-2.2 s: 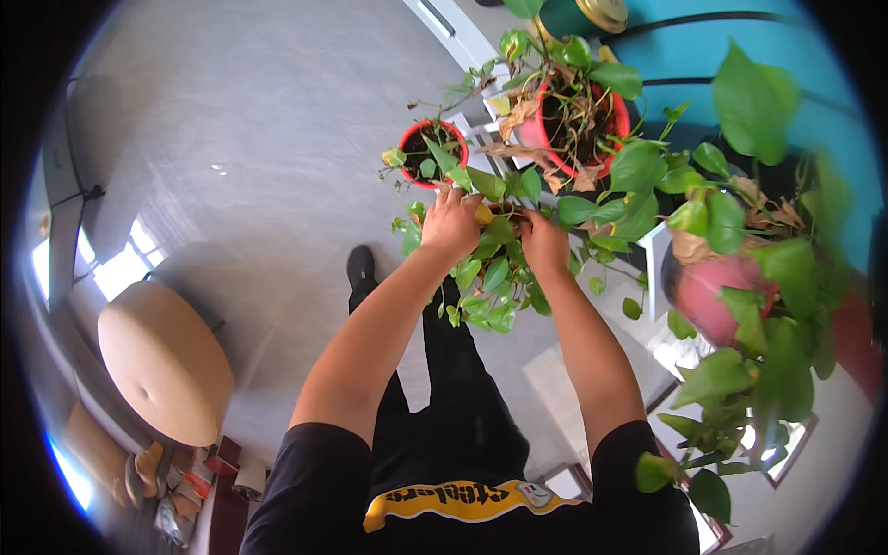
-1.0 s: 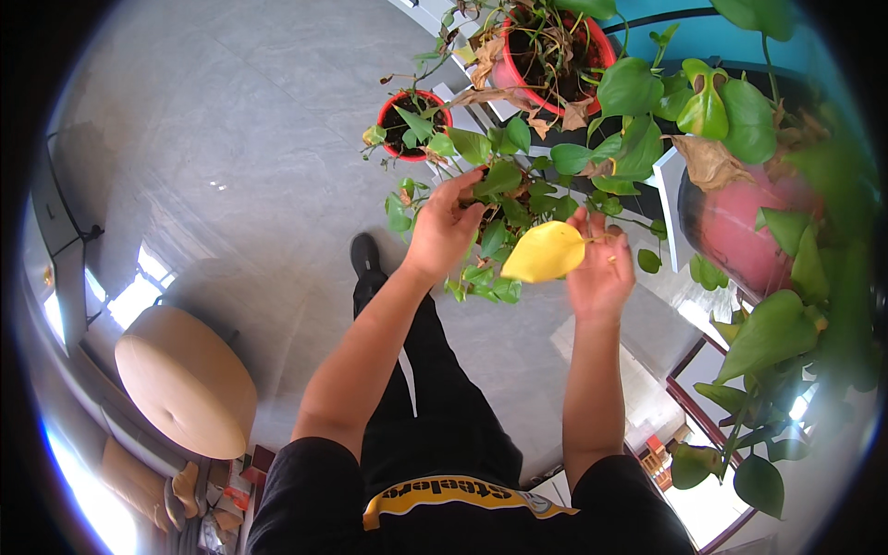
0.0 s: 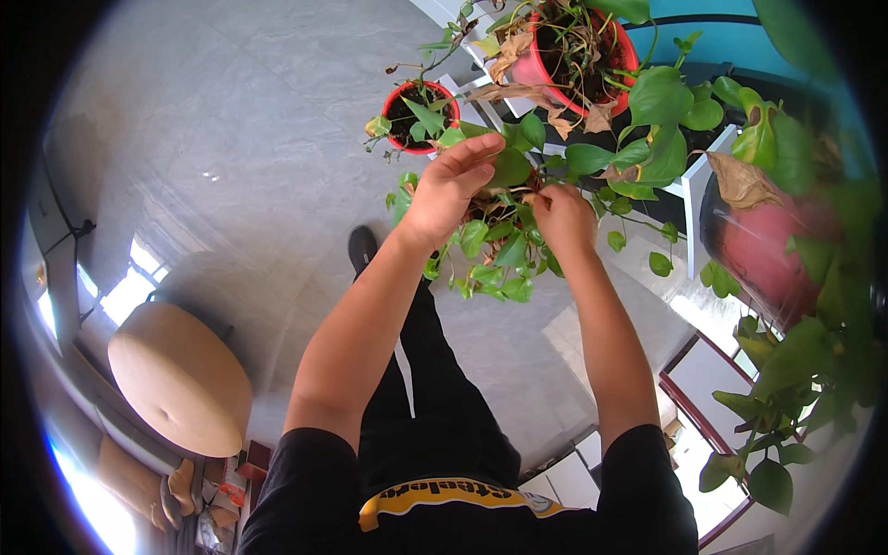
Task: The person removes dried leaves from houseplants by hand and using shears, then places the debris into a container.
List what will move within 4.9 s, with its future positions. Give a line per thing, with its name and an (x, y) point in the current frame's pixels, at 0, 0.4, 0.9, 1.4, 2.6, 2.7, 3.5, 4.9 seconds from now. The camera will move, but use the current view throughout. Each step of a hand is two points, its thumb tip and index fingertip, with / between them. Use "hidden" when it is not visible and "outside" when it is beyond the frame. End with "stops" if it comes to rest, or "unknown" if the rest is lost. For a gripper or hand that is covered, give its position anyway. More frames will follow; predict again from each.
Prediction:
dried brown leaves with thin stems: (529, 197) (552, 227) (568, 225) (561, 225) (565, 260) (565, 261) (570, 265) (369, 336)
left hand: (489, 167)/(498, 138) (491, 231)/(500, 221) (500, 228)/(507, 211) (506, 220)/(504, 214) (496, 231)/(491, 226) (496, 231)/(492, 225) (507, 206)/(499, 212) (348, 315)/(360, 316)
right hand: (539, 198)/(543, 198) (571, 238)/(572, 234) (579, 233)/(582, 227) (570, 230)/(577, 225) (575, 259)/(575, 258) (576, 259)/(575, 258) (578, 264)/(574, 263) (375, 353)/(380, 345)

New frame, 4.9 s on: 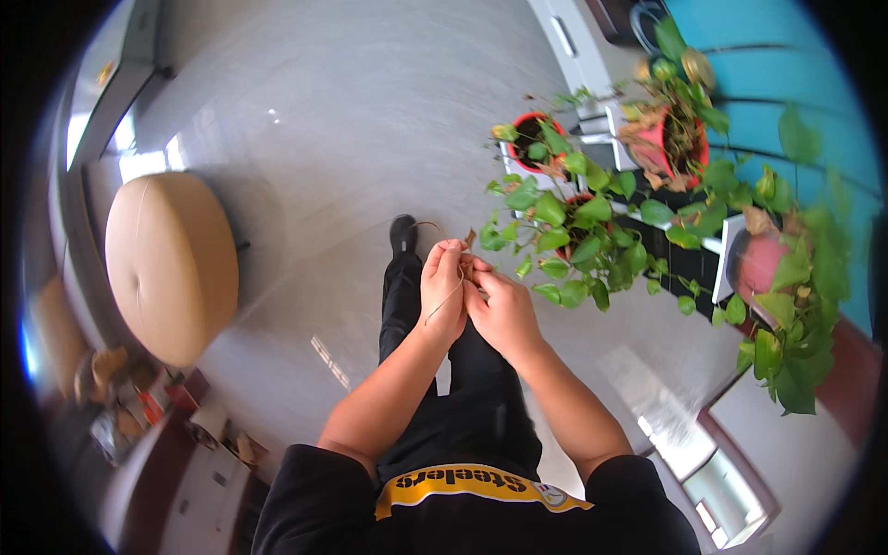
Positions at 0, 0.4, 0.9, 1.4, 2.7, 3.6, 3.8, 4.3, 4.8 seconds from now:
round waste bin holding red slippers: (208, 423) (208, 423) (208, 423) (208, 423) (208, 423) (216, 416) (219, 422) (216, 436) (233, 446)
large yellow leaf: hidden (339, 383) (241, 463) (226, 471) hidden hidden hidden hidden hidden
dried brown leaves with thin stems: (465, 266) (328, 359) (226, 451) (217, 463) hidden hidden hidden hidden hidden
left hand: (454, 242)/(464, 248) (299, 330)/(312, 328) (225, 440)/(228, 438) (214, 463)/(216, 460) (202, 425)/(199, 424) (224, 433)/(226, 431) (225, 439)/(227, 437) (215, 463)/(214, 463) (212, 457)/(210, 454)
right hand: (467, 282)/(471, 278) (313, 323)/(309, 323) (210, 454)/(210, 451) (197, 447)/(201, 444) (204, 430)/(208, 428) (218, 431)/(222, 430) (223, 437)/(227, 436) (267, 474)/(270, 472) (291, 502)/(291, 498)

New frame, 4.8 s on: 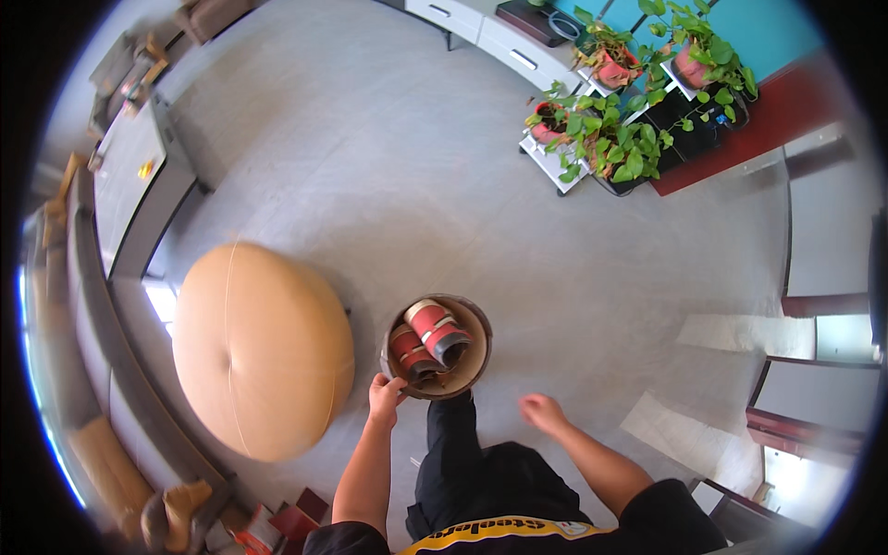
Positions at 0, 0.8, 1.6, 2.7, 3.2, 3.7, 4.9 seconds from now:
round waste bin holding red slippers: (436, 347) (487, 160) (486, 133) stops
left hand: (402, 375)/(396, 374) (462, 148)/(459, 144) (476, 117)/(483, 124) (544, 105)/(543, 107) (550, 112)/(550, 115) (551, 112)/(549, 115) (557, 107)/(552, 110)
right hand: (518, 403)/(514, 404) (535, 180)/(530, 183) (518, 146)/(518, 143) (493, 122)/(494, 118) stops

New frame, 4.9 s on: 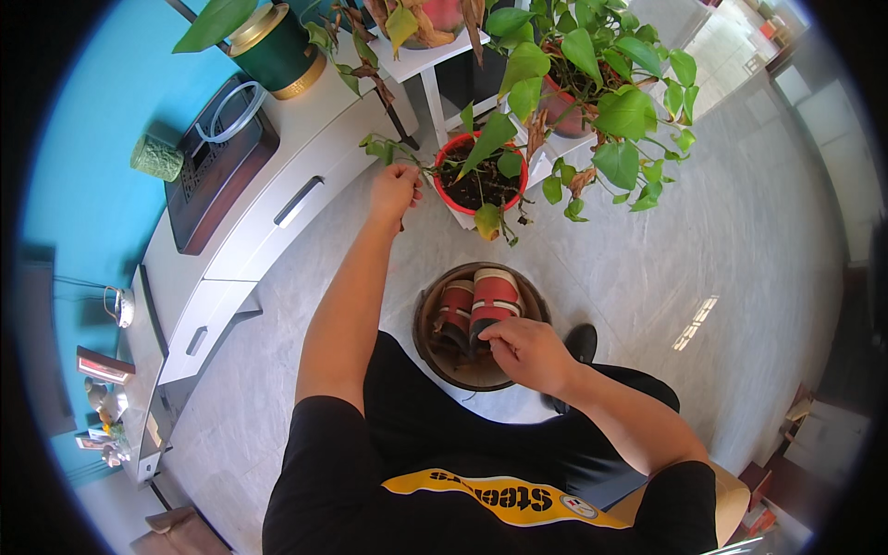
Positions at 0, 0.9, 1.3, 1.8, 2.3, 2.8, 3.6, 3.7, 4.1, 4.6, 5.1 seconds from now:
small dried leaf scrap: (401, 225) (402, 186) hidden hidden hidden hidden hidden hidden hidden hidden hidden
left hand: (415, 167)/(418, 178) (399, 144)/(400, 141) (428, 166)/(426, 164) (429, 164)/(432, 161) (432, 163)/(429, 162) (427, 153)/(424, 155) (435, 165)/(429, 161) (435, 161)/(427, 158) (431, 149)/(431, 147) (429, 153)/(427, 155) (434, 160)/(423, 159)

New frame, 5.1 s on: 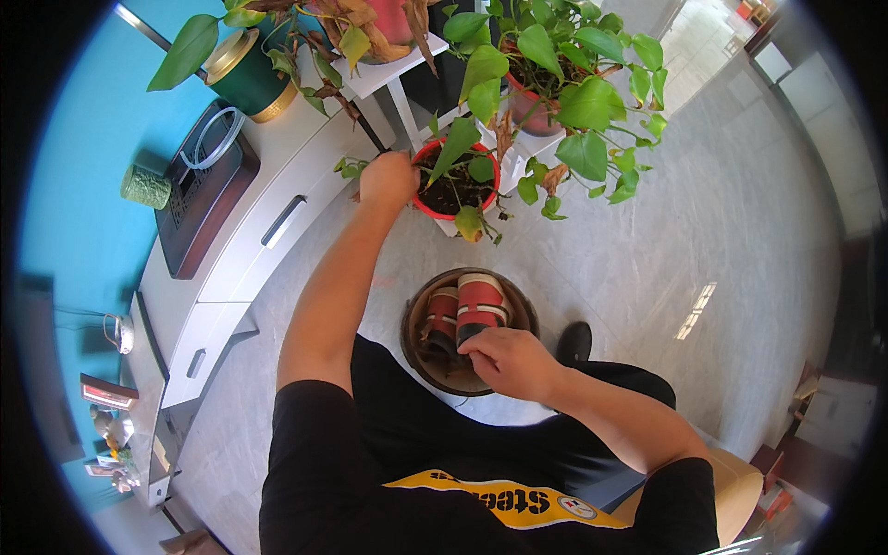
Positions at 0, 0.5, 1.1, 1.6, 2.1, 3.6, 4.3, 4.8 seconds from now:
wilted yellow-green leaf: (468, 222) (468, 222) (468, 222) (468, 222) (468, 222) (468, 222) (443, 349) hidden
left hand: (411, 170)/(401, 171) (406, 173)/(409, 167) (403, 167)/(407, 162) (404, 177)/(405, 171) (404, 175)/(410, 169) (440, 170)/(430, 172) (457, 305)/(448, 287) (445, 234)/(443, 219)
right hand: (476, 356)/(467, 350) (472, 358)/(462, 352) (472, 359)/(462, 354) (470, 361)/(459, 356) (471, 362)/(460, 357) (470, 362)/(458, 356) (495, 300)/(488, 292) (486, 252)/(480, 238)

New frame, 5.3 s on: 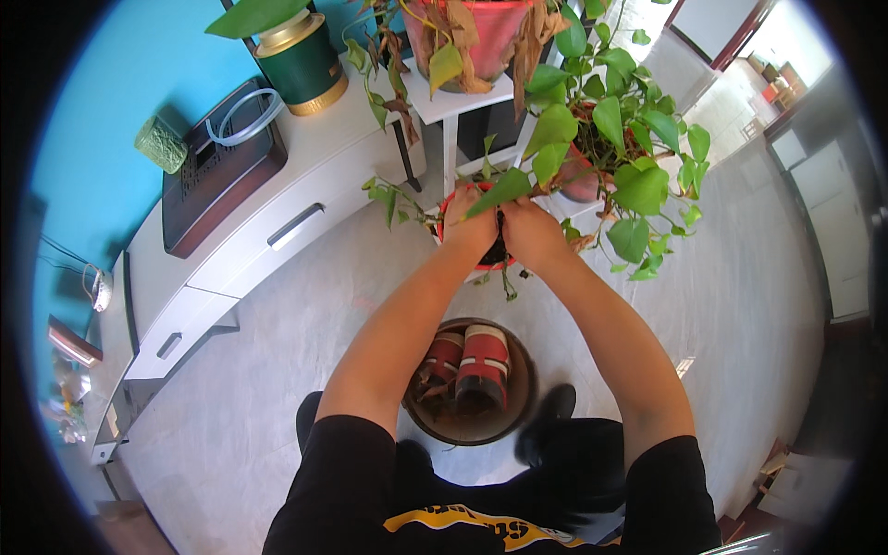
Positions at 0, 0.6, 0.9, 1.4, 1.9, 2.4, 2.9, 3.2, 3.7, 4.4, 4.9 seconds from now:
left hand: (488, 208)/(490, 195) (474, 215)/(478, 209) (472, 219)/(474, 215) (484, 299)/(485, 291) (491, 307)/(486, 304) (491, 331)/(488, 331) (514, 258)/(517, 250) (516, 254)/(523, 247) (518, 260)/(519, 253) (522, 261)/(520, 253) (555, 262)/(562, 238)
right hand: (509, 223)/(503, 206) (497, 217)/(501, 211) (507, 232)/(508, 232) (485, 387)/(491, 387) (515, 262)/(525, 258) (531, 265)/(532, 265) (527, 264)/(525, 263) (528, 264)/(530, 260) (541, 267)/(542, 266) (518, 305)/(520, 303) (548, 310)/(544, 297)

